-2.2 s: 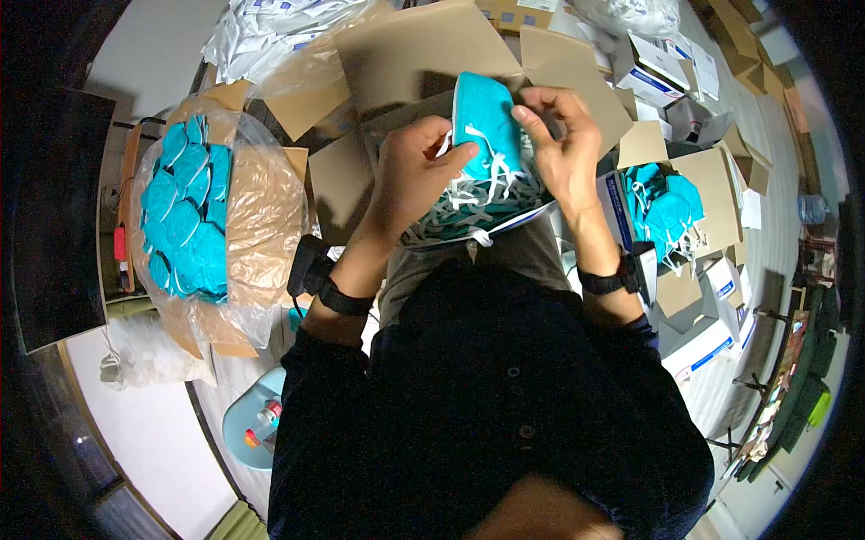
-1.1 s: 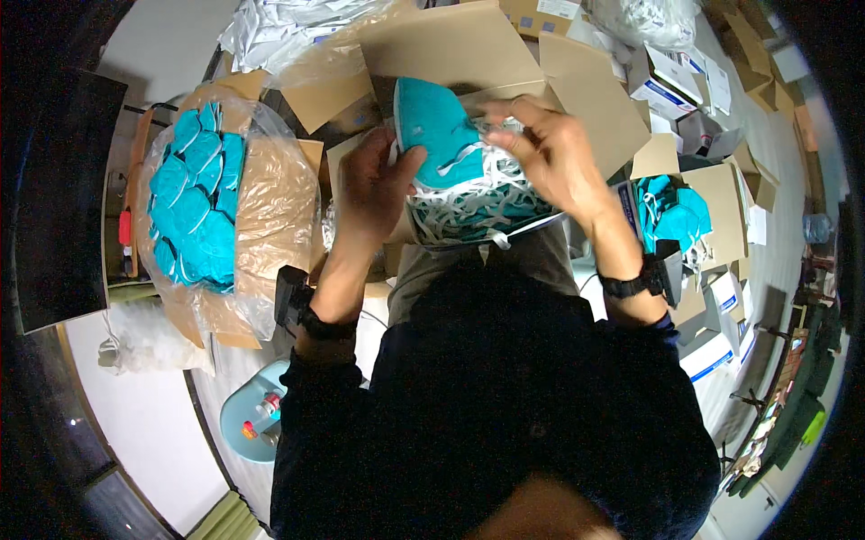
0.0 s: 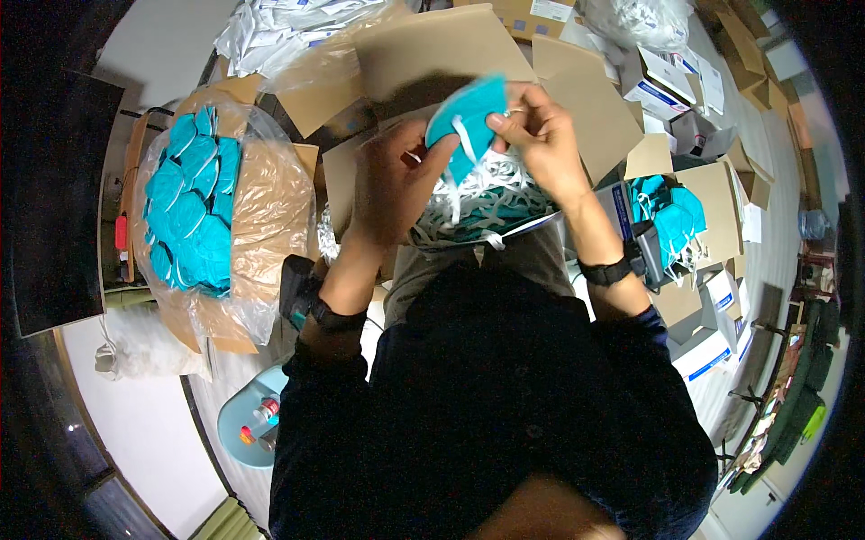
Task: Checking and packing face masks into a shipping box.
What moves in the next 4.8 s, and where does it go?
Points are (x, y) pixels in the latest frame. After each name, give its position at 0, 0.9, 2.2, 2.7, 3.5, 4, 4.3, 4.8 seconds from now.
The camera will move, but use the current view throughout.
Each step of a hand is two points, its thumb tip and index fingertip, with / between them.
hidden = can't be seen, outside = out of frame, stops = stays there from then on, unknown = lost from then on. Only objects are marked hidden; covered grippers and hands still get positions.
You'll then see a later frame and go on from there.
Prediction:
teal face mask: (468, 121) (399, 178) (173, 186) hidden hidden hidden hidden hidden
teal face mask: hidden hidden hidden hidden (505, 163) (505, 163) (503, 143) (511, 133)
tangle of white elastic straps: (480, 186) (480, 186) (480, 186) (480, 186) (465, 171) (451, 171) (434, 172) (437, 190)
left hand: (456, 147)/(441, 146) (377, 186)/(374, 207) (143, 234)/(152, 226) (433, 169)/(443, 155) (439, 139)/(438, 139) (434, 143)/(433, 131) (451, 137)/(439, 111) (481, 114)/(474, 103)
right hand: (492, 120)/(494, 114) (549, 104)/(548, 97) (502, 131)/(502, 99) (488, 155)/(485, 139) (549, 151)/(540, 138) (523, 142)/(519, 136) (518, 126)/(520, 125) (532, 93)/(523, 79)

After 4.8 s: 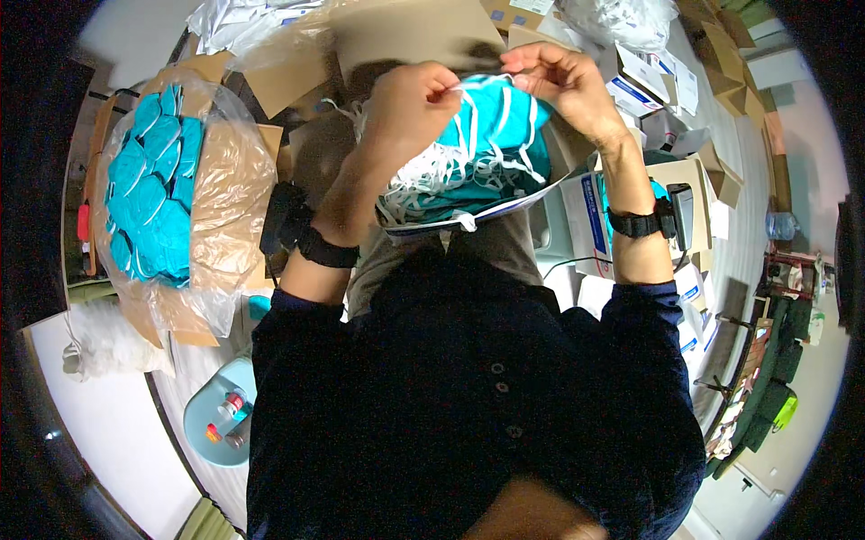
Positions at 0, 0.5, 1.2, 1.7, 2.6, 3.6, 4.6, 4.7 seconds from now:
teal face mask: (492, 115) (480, 72) (525, 68) (529, 59) (568, 56) (518, 122) (530, 137) (530, 138)
left hand: (460, 94)/(453, 84) (428, 65)/(428, 64) (432, 74)/(425, 59) (468, 80)/(468, 80) (459, 99)/(467, 100) (473, 101)/(465, 133) (458, 127)/(459, 118) (456, 125)/(456, 112)
right hand: (516, 77)/(507, 62) (542, 65)/(525, 67) (587, 97)/(566, 72) (597, 99)/(578, 70) (618, 101)/(605, 72) (526, 67)/(530, 72) (537, 56)/(532, 80) (540, 55)/(532, 79)

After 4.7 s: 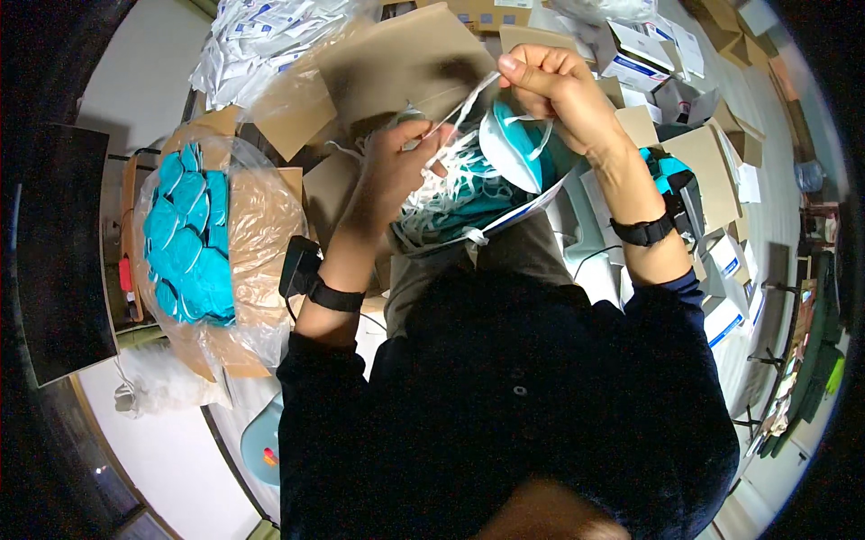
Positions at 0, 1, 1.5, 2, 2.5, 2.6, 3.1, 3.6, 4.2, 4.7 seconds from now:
teal face mask: (514, 146) (649, 143) (618, 153) (603, 146) (590, 147) (578, 143) (569, 131) (569, 126) (515, 152) (565, 115)
teal face mask: hidden (540, 159) (538, 168) (542, 141) (506, 46) (498, 32) (485, 20) (509, 55) (473, 168) (495, 120)
left hand: (447, 146)/(447, 132) (544, 155)/(520, 145) (531, 164)/(530, 144) (521, 121)/(514, 112) (484, 46)/(482, 45) (502, 70)/(507, 70) (450, 64)/(471, 85) (389, 69)/(423, 72) (453, 92)/(458, 126) (408, 135)/(400, 172)
right hand: (502, 61)/(502, 86) (737, 55)/(696, 21) (692, 58)/(654, 26) (695, 53)/(664, 24) (542, 24)/(543, 30) (536, 9)/(537, 17) (523, 0)/(527, 10) (558, 26)/(563, 32) (468, 83)/(479, 95) (536, 34)/(546, 47)

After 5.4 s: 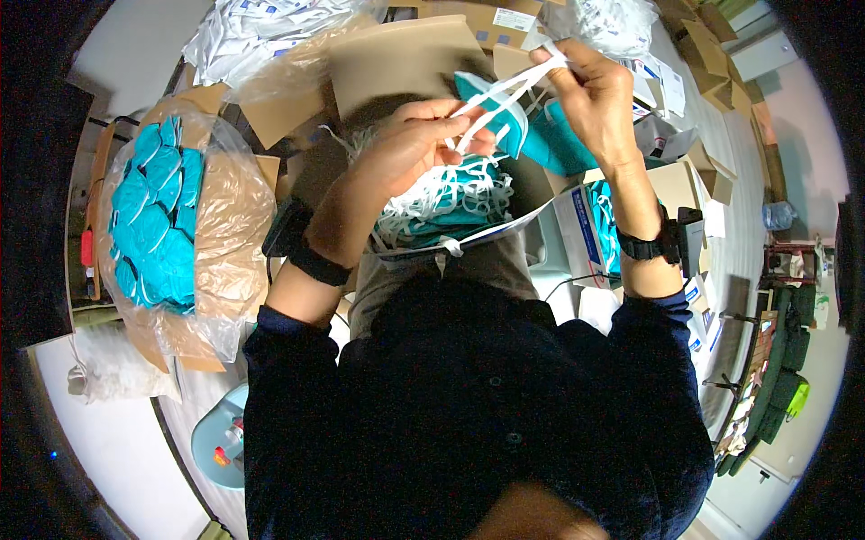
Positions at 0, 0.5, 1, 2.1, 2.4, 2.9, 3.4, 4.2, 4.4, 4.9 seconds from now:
teal face mask: (558, 140) (604, 144) (603, 157) (580, 173) (581, 175) (582, 175) (558, 193) (595, 143) (574, 142) (557, 171)
teal face mask: (493, 113) (567, 108) hidden (542, 170) (535, 169) (535, 140) hidden hidden hidden hidden
teal face mask: hidden (473, 170) (484, 128) (520, 65) (525, 65) (457, 144) (477, 166) (530, 127) (492, 142) (492, 167)
left hand: (469, 116)/(487, 115) (465, 152)/(465, 140) (453, 127)/(452, 122) (502, 130)/(500, 130) (411, 112)/(416, 107) (438, 68)/(457, 101) (469, 104)/(471, 137) (440, 164)/(422, 207) (447, 128)/(450, 153) (462, 122)/(452, 103)
right hand: (542, 62)/(540, 53) (658, 46)/(641, 40) (678, 79)/(658, 71) (557, 57)/(554, 67) (554, 61)/(553, 74) (541, 78)/(532, 54) (480, 130)/(479, 128) (578, 56)/(577, 56) (539, 74)/(545, 93) (560, 77)/(536, 91)

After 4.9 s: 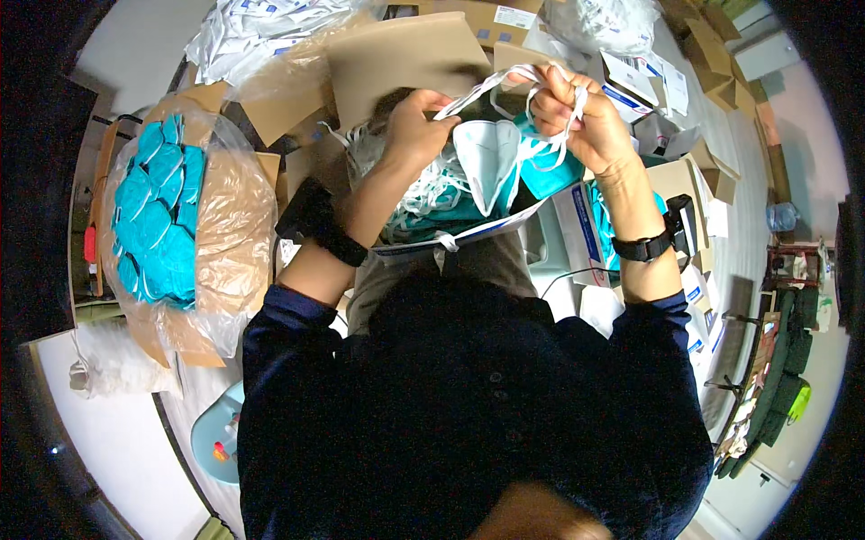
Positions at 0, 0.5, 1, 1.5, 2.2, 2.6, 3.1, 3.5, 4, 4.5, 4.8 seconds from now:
teal face mask: (551, 165) (578, 161) (604, 162) (554, 151) (566, 169) (578, 166) (561, 177) (564, 174) hidden hidden hidden
teal face mask: (488, 162) (543, 153) (573, 149) (592, 148) (526, 146) (535, 136) (498, 155) (526, 147) (576, 138) (588, 153) (596, 163)
teal face mask: hidden hidden (486, 177) (483, 85) (481, 52) (508, 67) (494, 109) (482, 147) (519, 167) (518, 151) (549, 152)
left hand: (458, 118)/(449, 99) (451, 131)/(452, 114) (479, 180)/(479, 171) (423, 67)/(427, 62) (490, 94)/(499, 107) (371, 95)/(373, 103) (471, 93)/(477, 118) (475, 103)/(468, 135) (412, 134)/(400, 165) (452, 115)/(471, 123) (466, 164)/(472, 149)
right hand: (554, 70)/(530, 84) (610, 70)/(578, 70) (640, 72)/(608, 69) (621, 59)/(606, 62) (521, 40)/(517, 50) (539, 61)/(542, 75) (483, 94)/(459, 74) (498, 89)/(498, 97) (560, 78)/(563, 97) (577, 89)/(572, 80) (660, 86)/(637, 77)

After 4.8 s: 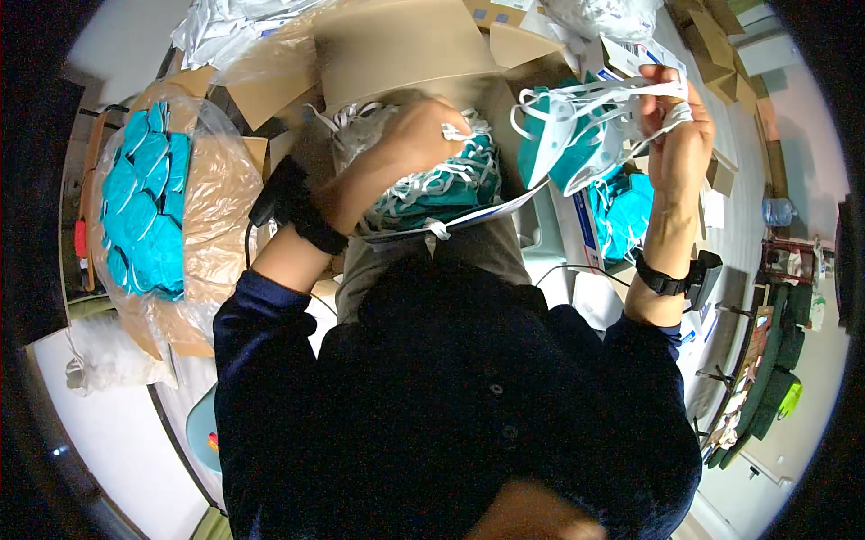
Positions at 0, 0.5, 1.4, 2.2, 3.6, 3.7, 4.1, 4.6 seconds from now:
teal face mask: hidden (456, 155) (529, 104) (541, 93) (479, 180) (480, 180) (478, 177) (533, 137)
left hand: (461, 147)/(468, 131) (450, 140)/(447, 138) (469, 124)/(434, 124) (518, 151)/(507, 144) (476, 122)/(481, 153) (481, 115)/(487, 151) (502, 104)/(481, 145) (427, 120)/(402, 158)
right hand: (670, 76)/(646, 65) (663, 84)/(637, 79) (554, 84)/(547, 84) (575, 58)/(557, 57) (510, 134)/(495, 120) (508, 135)/(500, 124) (524, 113)/(521, 114) (600, 57)/(596, 65)

